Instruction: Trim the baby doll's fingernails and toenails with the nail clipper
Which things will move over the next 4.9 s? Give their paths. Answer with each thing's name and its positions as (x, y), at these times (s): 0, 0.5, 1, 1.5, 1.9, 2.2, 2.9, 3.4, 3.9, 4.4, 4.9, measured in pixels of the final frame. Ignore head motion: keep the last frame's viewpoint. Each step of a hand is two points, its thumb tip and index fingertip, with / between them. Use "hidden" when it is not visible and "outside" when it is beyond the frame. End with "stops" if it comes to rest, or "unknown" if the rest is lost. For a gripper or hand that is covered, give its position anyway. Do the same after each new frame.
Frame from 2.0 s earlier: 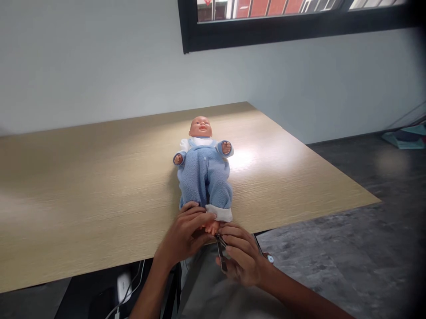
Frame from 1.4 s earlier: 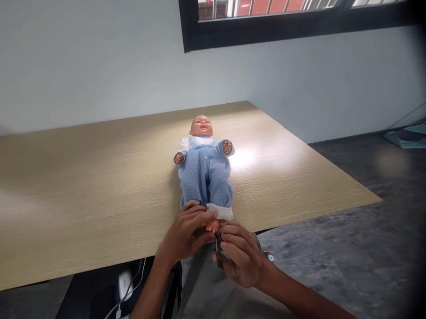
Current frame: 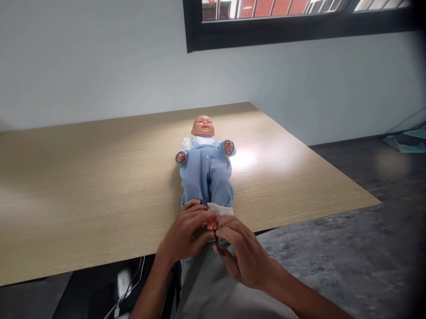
metal nail clipper: (218, 243) (213, 238) (218, 241) (215, 241) (204, 239) (201, 237) (209, 245) (209, 237) (203, 244) (207, 240) (214, 221)
left hand: (216, 232)/(219, 217) (213, 231)/(220, 218) (214, 231)/(220, 217) (214, 231)/(221, 217) (207, 235)/(223, 223) (205, 235)/(220, 226) (212, 225)/(218, 221) (210, 222)/(216, 220) (208, 222)/(213, 223) (209, 223)/(213, 223) (208, 223)/(217, 217)
right hand: (222, 242)/(214, 239) (215, 239)/(204, 227) (218, 242)/(215, 229) (217, 241)/(209, 237) (207, 235)/(196, 229) (204, 233)/(193, 227) (212, 249)/(202, 255) (209, 244)/(192, 257) (201, 242)/(184, 249) (207, 240)/(199, 227) (212, 226)/(211, 209)

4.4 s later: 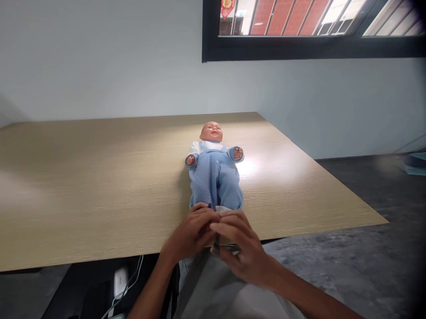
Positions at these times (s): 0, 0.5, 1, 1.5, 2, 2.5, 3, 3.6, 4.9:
metal nail clipper: (216, 242) (223, 224) (219, 221) (212, 217) (222, 223) (217, 237) (214, 236) stops
left hand: (216, 226)/(220, 227) (215, 226)/(224, 221) (216, 227)/(219, 228) (214, 225)/(219, 231) (208, 227)/(216, 218) (210, 224)/(213, 222) (210, 224)/(213, 225) (208, 224)/(213, 223) (209, 221)/(214, 222)
right hand: (215, 242)/(209, 229) (220, 229)/(222, 212) (216, 226)/(212, 207) (205, 218)/(199, 213) (225, 232)/(223, 213) (222, 240)/(217, 246) (219, 242)/(217, 249) (215, 243)/(206, 252) (216, 246)/(213, 251)

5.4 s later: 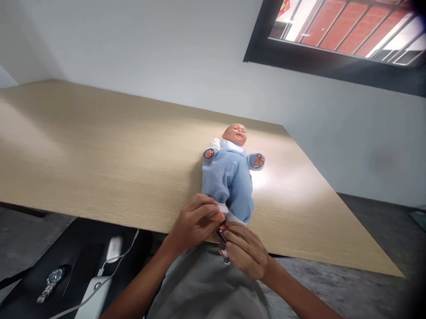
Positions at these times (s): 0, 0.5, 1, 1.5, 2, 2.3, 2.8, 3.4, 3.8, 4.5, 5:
metal nail clipper: (224, 242) (222, 232) (220, 232) (218, 233) (219, 232) (218, 232) (215, 232) stops
left hand: (222, 215)/(222, 212) (217, 218)/(220, 216) (216, 218)/(220, 216) (215, 219)/(220, 215) (214, 218)/(220, 216) (214, 219)/(221, 215) stops
right hand: (227, 244)/(226, 246) (227, 238)/(223, 246) (223, 239)/(218, 245) (217, 238)/(211, 241) (219, 238)/(212, 242) (221, 237)/(212, 241) (218, 239)/(209, 240) (219, 238)/(210, 240) (218, 236)/(211, 239) (216, 239)/(206, 237) (218, 241)/(208, 240)

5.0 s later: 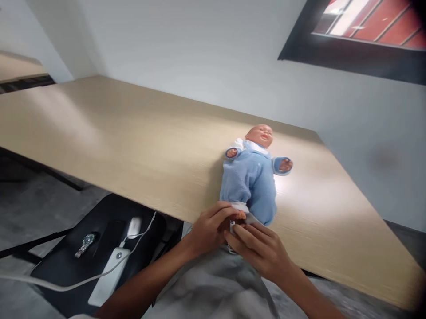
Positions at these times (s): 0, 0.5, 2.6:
metal nail clipper: (232, 229) (231, 228) (277, 232)
left hand: (231, 219)/(240, 214) (231, 220)/(239, 214) (200, 282)/(198, 276)
right hand: (237, 238)/(225, 235) (238, 234)/(225, 235) (273, 235)/(286, 220)

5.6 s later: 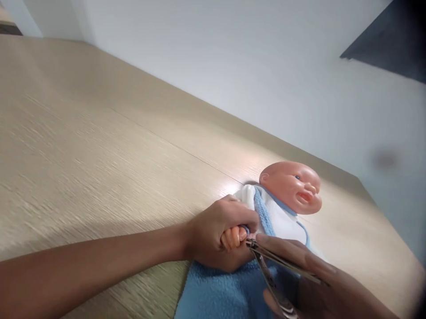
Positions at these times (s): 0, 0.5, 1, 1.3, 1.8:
metal nail clipper: (276, 266) (270, 271) (310, 264) (315, 249) (303, 254)
baby doll in blue overalls: (263, 248) (260, 254) (263, 260) (267, 270) (256, 257)
left hand: (251, 249)/(243, 241) (254, 244)/(246, 236) (246, 237)/(252, 224) (268, 231)/(281, 217) (265, 224)/(264, 219)
right hand: (262, 272)/(282, 228) (267, 281)/(252, 242) (300, 279)/(355, 248) (298, 260)/(366, 247) (285, 257)/(323, 257)

